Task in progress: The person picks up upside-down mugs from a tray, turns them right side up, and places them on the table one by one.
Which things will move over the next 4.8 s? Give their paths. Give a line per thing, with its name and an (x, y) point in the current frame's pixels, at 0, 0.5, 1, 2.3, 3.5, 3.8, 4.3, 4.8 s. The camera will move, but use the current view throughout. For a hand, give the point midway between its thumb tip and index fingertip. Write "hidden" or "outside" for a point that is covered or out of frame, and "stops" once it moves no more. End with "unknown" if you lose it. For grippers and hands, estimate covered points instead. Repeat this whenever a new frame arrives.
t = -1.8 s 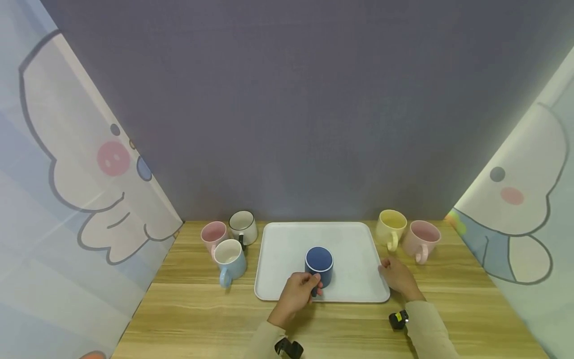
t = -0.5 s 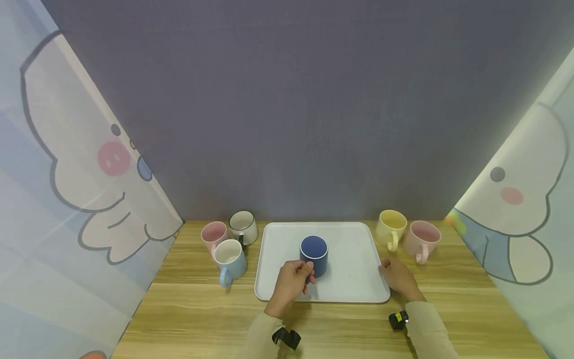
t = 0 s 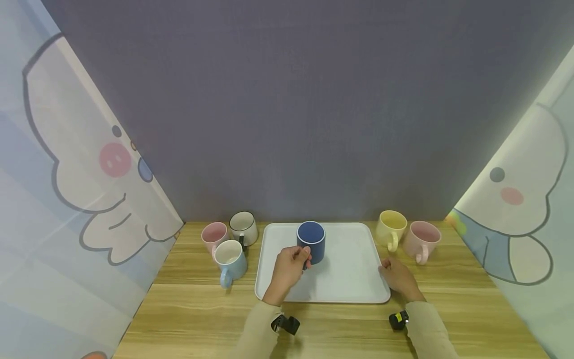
right hand: (386, 272) (386, 272) (387, 272) (387, 272) (386, 272) (386, 270) (335, 261) (331, 256)

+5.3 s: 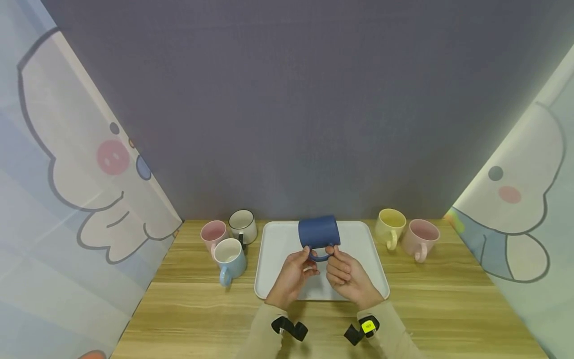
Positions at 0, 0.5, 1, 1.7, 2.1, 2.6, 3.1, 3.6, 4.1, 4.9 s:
dark blue mug: (319, 233) (344, 238) (384, 242) (405, 253) (405, 259) stops
left hand: (313, 257) (283, 258) (262, 269) (255, 273) stops
right hand: (335, 253) (356, 261) (394, 265) (416, 274) (415, 278) stops

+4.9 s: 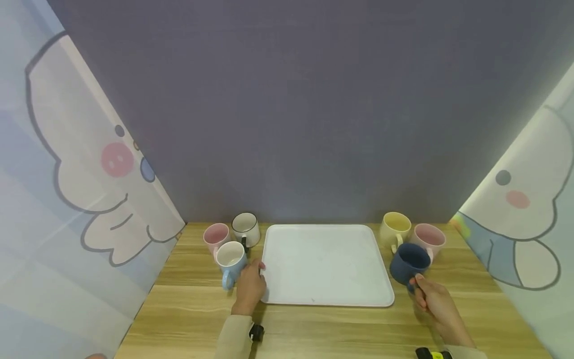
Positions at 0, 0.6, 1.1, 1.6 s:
left hand: (259, 278) (286, 252) (292, 225) unknown
right hand: (420, 285) (375, 256) (348, 219) unknown

